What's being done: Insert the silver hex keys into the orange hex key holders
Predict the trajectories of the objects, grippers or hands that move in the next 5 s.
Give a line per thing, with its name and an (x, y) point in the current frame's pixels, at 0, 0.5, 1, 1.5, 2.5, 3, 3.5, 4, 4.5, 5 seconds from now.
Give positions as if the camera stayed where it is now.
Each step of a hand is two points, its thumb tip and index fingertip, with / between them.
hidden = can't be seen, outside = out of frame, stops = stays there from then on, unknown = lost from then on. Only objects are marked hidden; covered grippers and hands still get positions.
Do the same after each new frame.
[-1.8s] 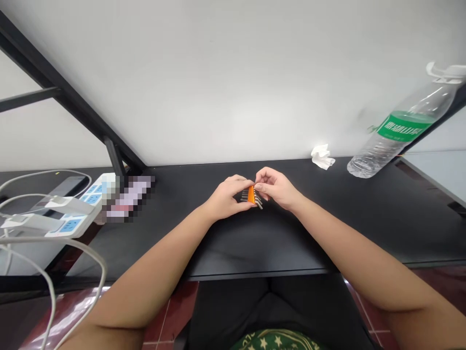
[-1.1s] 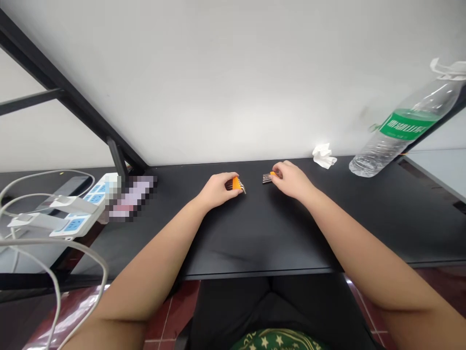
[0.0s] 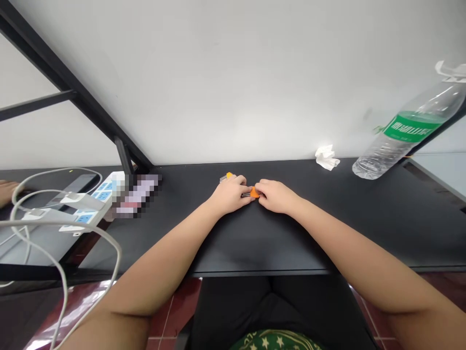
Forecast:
orange hex key holder: (254, 193) (251, 193) (252, 194) (252, 195) (250, 194) (250, 195) (252, 190) (255, 187) (253, 189) (244, 187)
bunch of silver hex keys: (246, 193) (245, 195) (256, 196) (258, 197) (267, 192) (275, 191) (266, 200) stops
small silver hex keys: hidden hidden hidden hidden hidden hidden hidden hidden (259, 185) (271, 186)
left hand: (254, 198)/(253, 195) (252, 197)/(249, 198) (253, 198)/(248, 199) (252, 199)/(252, 194) (250, 199)/(248, 195) (250, 202)/(247, 192) (252, 198)/(250, 187) (258, 194)/(259, 179) (254, 196)/(253, 188) (246, 192)/(246, 184)
right hand: (261, 195)/(260, 198) (258, 199)/(261, 200) (262, 194)/(266, 198) (263, 195)/(269, 198) (277, 193)/(275, 191) (286, 193)/(282, 191) (260, 192)/(263, 185) (259, 182)/(260, 187) (263, 182)/(262, 187) (280, 183)/(280, 186)

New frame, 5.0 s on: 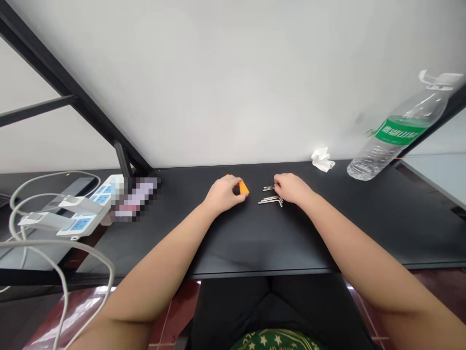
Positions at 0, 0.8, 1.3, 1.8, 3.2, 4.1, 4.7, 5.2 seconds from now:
small silver hex keys: (269, 188) (275, 184) (277, 184) (273, 174) (271, 174) (269, 175) (278, 176) (276, 192)
right hand: (278, 184)/(278, 188) (292, 189)/(288, 190) (292, 188)/(289, 185) (289, 187)/(288, 187) (281, 179)/(274, 180) (287, 191)/(280, 197) (286, 180)/(276, 178) (286, 195)/(280, 198)

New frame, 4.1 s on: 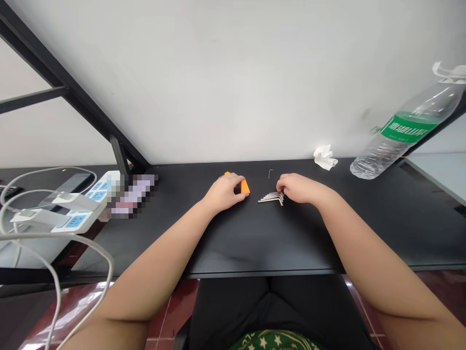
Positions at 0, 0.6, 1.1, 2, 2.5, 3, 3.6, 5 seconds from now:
small silver hex keys: (270, 173) (279, 174) (277, 191) hidden hidden hidden hidden hidden
large silver hex key: (271, 200) (271, 200) (271, 200) (264, 192) (259, 182) (252, 195) (254, 195) (257, 196)
right hand: (288, 189)/(281, 195) (287, 178)/(277, 176) (287, 193)/(281, 197) (274, 191)/(273, 192) (273, 181)/(269, 184) (255, 191)/(255, 184) (257, 193)/(257, 190) (265, 189)/(259, 194)

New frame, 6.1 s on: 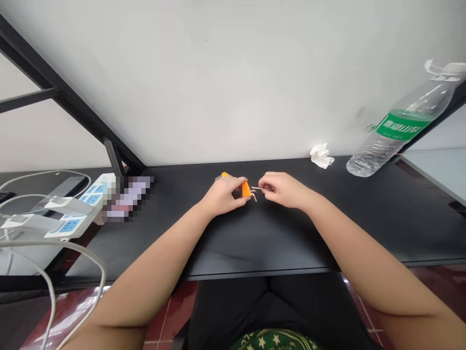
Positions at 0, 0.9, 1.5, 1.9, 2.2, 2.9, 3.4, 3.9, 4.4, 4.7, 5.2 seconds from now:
orange hex key holder: (246, 190) (249, 192) (248, 192) (245, 190) (246, 190) (247, 192) (249, 193) (246, 191) (246, 192) (248, 193) (251, 198)
large silver hex key: (252, 195) (255, 198) (253, 197) (251, 196) (252, 197) (253, 198) (255, 200) (252, 196) (253, 199) (253, 199) (257, 204)
silver hex key: hidden hidden hidden (270, 192) (267, 191) (255, 189) (254, 191) hidden hidden hidden hidden
silver hex key: hidden hidden hidden hidden hidden hidden hidden (266, 195) (254, 188) (253, 188) (254, 192)
left hand: (248, 197)/(249, 183) (251, 199)/(251, 184) (249, 198)/(250, 185) (247, 198)/(249, 185) (247, 199)/(249, 185) (247, 200)/(250, 186) (249, 200)/(251, 189) (247, 199)/(248, 184) (248, 199)/(250, 186) (249, 200)/(251, 187) (251, 202)/(253, 195)
right hand: (266, 191)/(264, 192) (264, 193)/(263, 192) (260, 194)/(259, 194) (279, 193)/(279, 194) (277, 194)/(277, 197) (265, 189)/(264, 195) (261, 194)/(255, 189) (273, 199)/(274, 200) (264, 191)/(262, 194) (263, 188)/(258, 194) (258, 193)/(252, 195)

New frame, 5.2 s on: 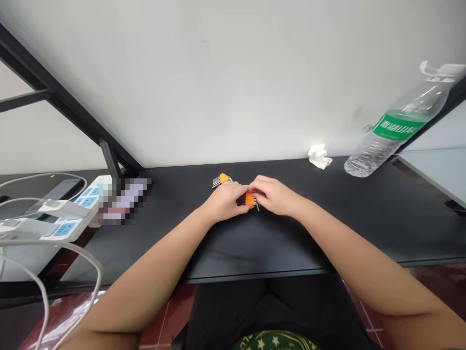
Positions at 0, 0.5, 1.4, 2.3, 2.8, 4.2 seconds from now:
thin silver hex key: hidden hidden (270, 191) (254, 188) (253, 192) hidden
left hand: (250, 204)/(252, 196) (249, 203)/(252, 191) (248, 201)/(249, 186) (247, 202)/(251, 187) (252, 206)/(254, 194) (248, 203)/(254, 186)
right hand: (257, 194)/(251, 196) (259, 196)/(252, 196) (280, 194)/(279, 195) (262, 187)/(259, 193) (259, 195)/(252, 194) (268, 191)/(265, 194)

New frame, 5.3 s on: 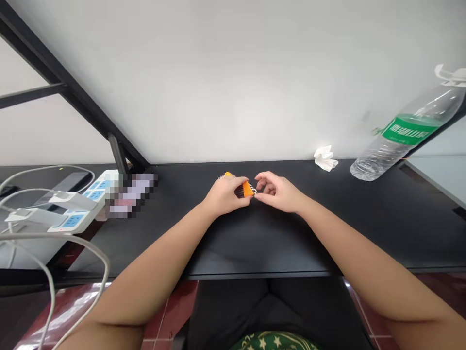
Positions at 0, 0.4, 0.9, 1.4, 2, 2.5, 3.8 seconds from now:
bunch of silver hex keys: (254, 191) (255, 187) (256, 186) (257, 189) (269, 186) (271, 189) (272, 183)
left hand: (249, 197)/(249, 183) (251, 195)/(246, 192) (251, 196)/(249, 190) (252, 197)/(251, 189) (244, 194)/(243, 189) stops
right hand: (256, 196)/(256, 183) (257, 194)/(253, 186) (260, 189)/(253, 187) (260, 190)/(251, 192) (278, 184)/(278, 190) (283, 193)/(286, 192) (279, 189)/(278, 181)

